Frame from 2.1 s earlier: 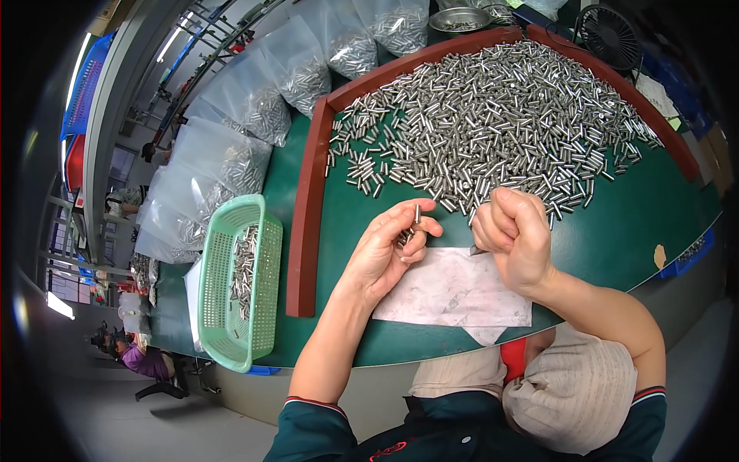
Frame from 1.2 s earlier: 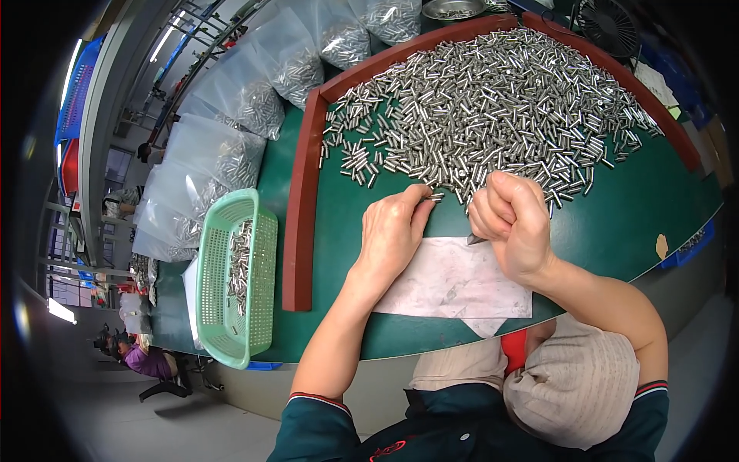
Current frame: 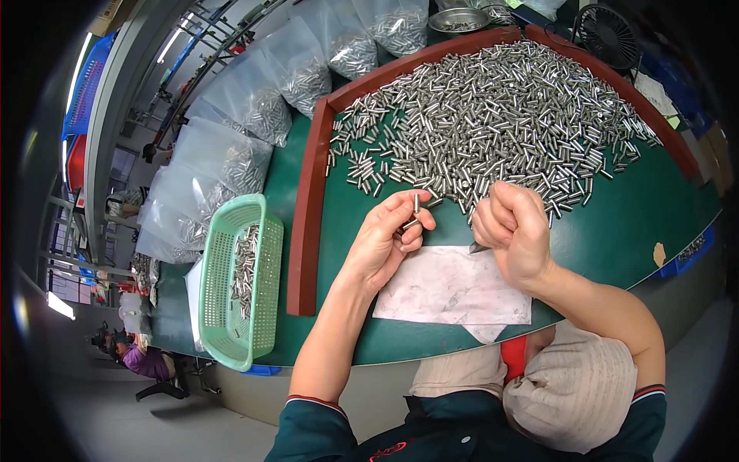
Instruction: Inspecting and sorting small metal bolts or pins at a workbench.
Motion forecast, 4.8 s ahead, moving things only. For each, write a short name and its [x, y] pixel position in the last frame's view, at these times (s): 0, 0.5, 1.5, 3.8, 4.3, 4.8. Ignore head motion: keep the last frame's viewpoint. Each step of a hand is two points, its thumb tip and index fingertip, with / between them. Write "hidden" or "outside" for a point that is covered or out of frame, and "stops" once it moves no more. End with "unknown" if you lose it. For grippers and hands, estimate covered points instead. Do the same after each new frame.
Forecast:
left hand: [409, 201]/[424, 197] [392, 197]/[403, 212] [409, 201]/[415, 199] [399, 195]/[405, 195] [419, 209]/[423, 206] [417, 208]/[424, 210]

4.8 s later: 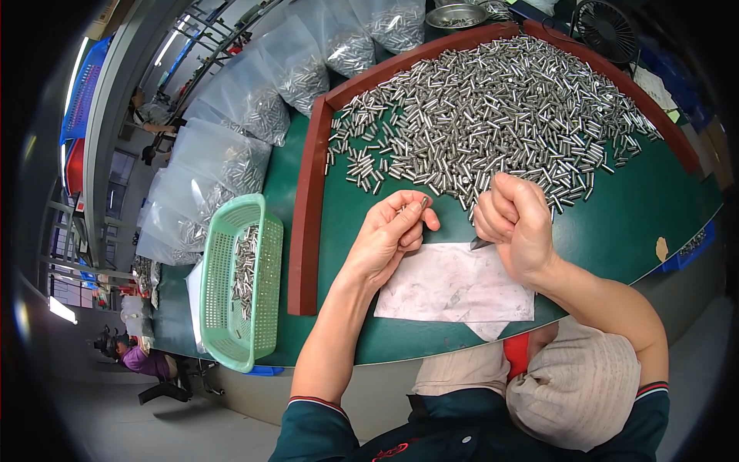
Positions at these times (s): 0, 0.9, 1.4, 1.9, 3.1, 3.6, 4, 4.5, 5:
small metal hand tool: [478, 244] [466, 248] [465, 247] [464, 246] hidden [463, 248] [460, 257] [456, 267] [463, 266]
handful of metal pins: [400, 211] hidden hidden hidden hidden hidden [400, 243] hidden hidden
small steel pin: [425, 202] [454, 252] [454, 251] [454, 251] [455, 251] [425, 226] [421, 215] hidden hidden
left hand: [417, 204]/[425, 206] [446, 257]/[436, 254] unknown
right hand: [496, 176]/[518, 218] [488, 189]/[509, 232] stops

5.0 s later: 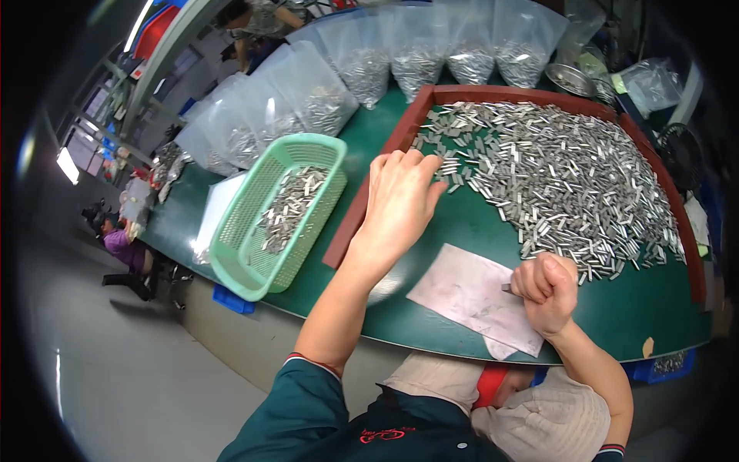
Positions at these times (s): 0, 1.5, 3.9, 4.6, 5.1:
small metal hand tool: [508, 288] [509, 281] hidden [517, 270] [513, 270]
small steel pin: hidden [502, 221] [497, 214] [493, 274] [494, 275]
left hand: [433, 186]/[431, 167] [499, 221]/[508, 218] [495, 210]/[502, 213] [490, 279]/[483, 267] [488, 278]/[479, 269]

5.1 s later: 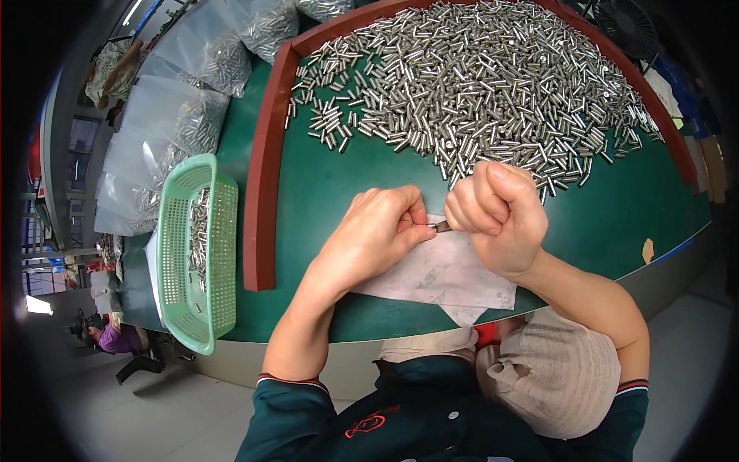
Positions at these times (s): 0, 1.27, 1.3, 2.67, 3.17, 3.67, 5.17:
small steel pin: hidden hidden hidden [405, 147] [404, 145] [402, 147] [429, 226]
left hand: [426, 232]/[411, 226] [426, 230]/[410, 224] [425, 228]/[408, 222] [401, 157]/[388, 148] [395, 149]/[400, 149] [395, 145]/[405, 144] [418, 231]/[409, 226]
right hand: [490, 164]/[504, 215] [446, 186]/[453, 227] [445, 187]/[451, 226] [469, 175]/[491, 220] [472, 169]/[494, 217] [473, 169]/[495, 217] [490, 160]/[501, 214]

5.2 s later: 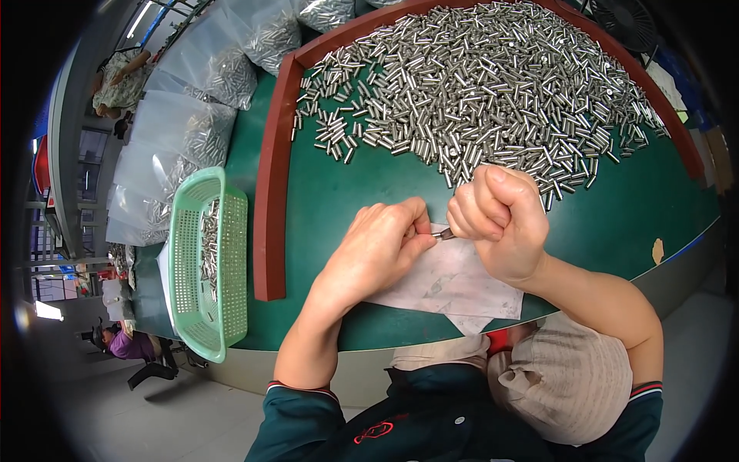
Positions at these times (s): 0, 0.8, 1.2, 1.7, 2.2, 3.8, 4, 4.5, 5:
small steel pin: [435, 234] [435, 232] [417, 177] hidden hidden hidden hidden hidden hidden
small steel pin: hidden hidden hidden hidden hidden [406, 160] [414, 181] [431, 234] [429, 234]
left hand: [425, 240]/[415, 234] [424, 235]/[413, 234] [412, 181]/[416, 175] [374, 149]/[377, 168] [402, 162]/[394, 163] [400, 159]/[414, 162] [419, 198]/[413, 202] [424, 241]/[410, 233] [424, 241]/[409, 234]
right hand: [491, 166]/[505, 220] [460, 193]/[485, 236] [473, 185]/[495, 228] [476, 175]/[498, 222] [475, 174]/[498, 219] unknown

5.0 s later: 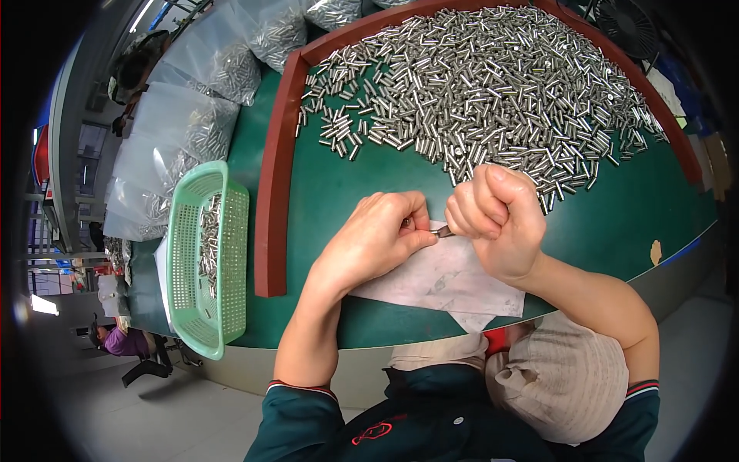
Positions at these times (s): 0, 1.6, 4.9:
left hand: [427, 239]/[413, 232] [408, 160]/[395, 157] [395, 158]/[385, 158]

